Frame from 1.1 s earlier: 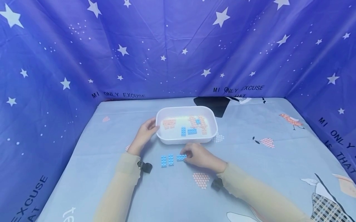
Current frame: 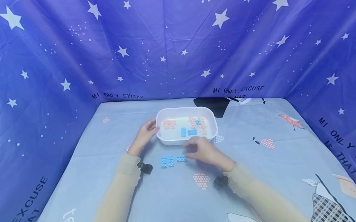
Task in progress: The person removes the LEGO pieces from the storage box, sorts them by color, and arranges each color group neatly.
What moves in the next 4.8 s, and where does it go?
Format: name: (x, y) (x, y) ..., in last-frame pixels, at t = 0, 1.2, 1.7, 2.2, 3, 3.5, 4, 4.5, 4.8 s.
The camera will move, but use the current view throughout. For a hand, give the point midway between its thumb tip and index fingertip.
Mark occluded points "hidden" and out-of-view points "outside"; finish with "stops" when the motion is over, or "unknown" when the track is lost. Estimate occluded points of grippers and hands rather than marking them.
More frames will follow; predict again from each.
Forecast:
right hand: (186, 152) (187, 133) stops

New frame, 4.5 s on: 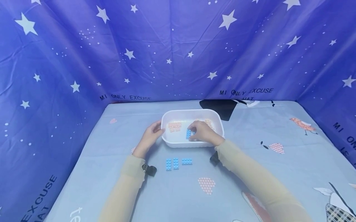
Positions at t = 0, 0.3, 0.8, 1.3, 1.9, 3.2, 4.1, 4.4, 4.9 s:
blue LEGO brick: (189, 134) (189, 134) (190, 133) (192, 134) (197, 141) (200, 160) (199, 163) stops
right hand: (191, 134) (191, 134) (192, 132) (195, 131) (199, 141) (202, 160) (201, 165) stops

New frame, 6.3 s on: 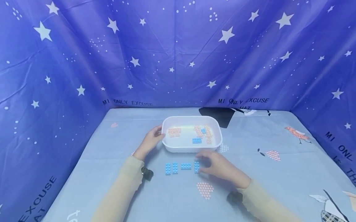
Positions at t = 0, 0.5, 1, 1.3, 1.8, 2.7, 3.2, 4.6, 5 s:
right hand: (199, 164) (199, 153) (199, 143) stops

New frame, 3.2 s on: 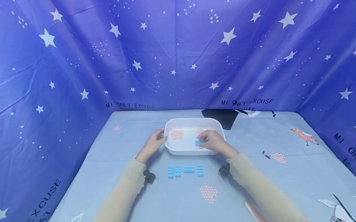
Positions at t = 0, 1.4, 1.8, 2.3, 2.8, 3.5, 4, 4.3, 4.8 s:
blue LEGO brick: (199, 143) (198, 144) (198, 144) (199, 142) (200, 140) (203, 139) (206, 140) (208, 142) (210, 146)
right hand: (201, 142) (201, 145) (202, 144) (202, 141) (204, 140) (206, 138) (210, 140) (213, 142) (214, 147)

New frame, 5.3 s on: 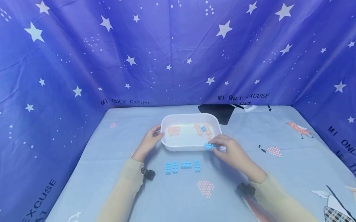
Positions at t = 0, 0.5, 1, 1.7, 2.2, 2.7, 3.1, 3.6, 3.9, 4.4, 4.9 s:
blue LEGO brick: (210, 146) (211, 154) (209, 162) stops
right hand: (213, 147) (215, 155) (212, 162) (210, 163) (210, 163) (210, 164) (210, 163) (211, 156) (210, 151) (208, 142) (209, 134)

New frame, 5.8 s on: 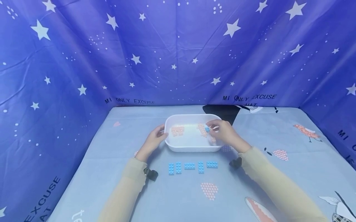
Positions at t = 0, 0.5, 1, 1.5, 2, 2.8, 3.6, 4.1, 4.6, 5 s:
small blue LEGO brick: (207, 129) (207, 129) (207, 128) (206, 128) (205, 129) (203, 129) (205, 124) (213, 127) (220, 138) (223, 144)
right hand: (212, 128) (210, 129) (209, 128) (208, 128) (208, 130) (206, 130) (207, 124) (215, 128) (223, 138) (226, 145)

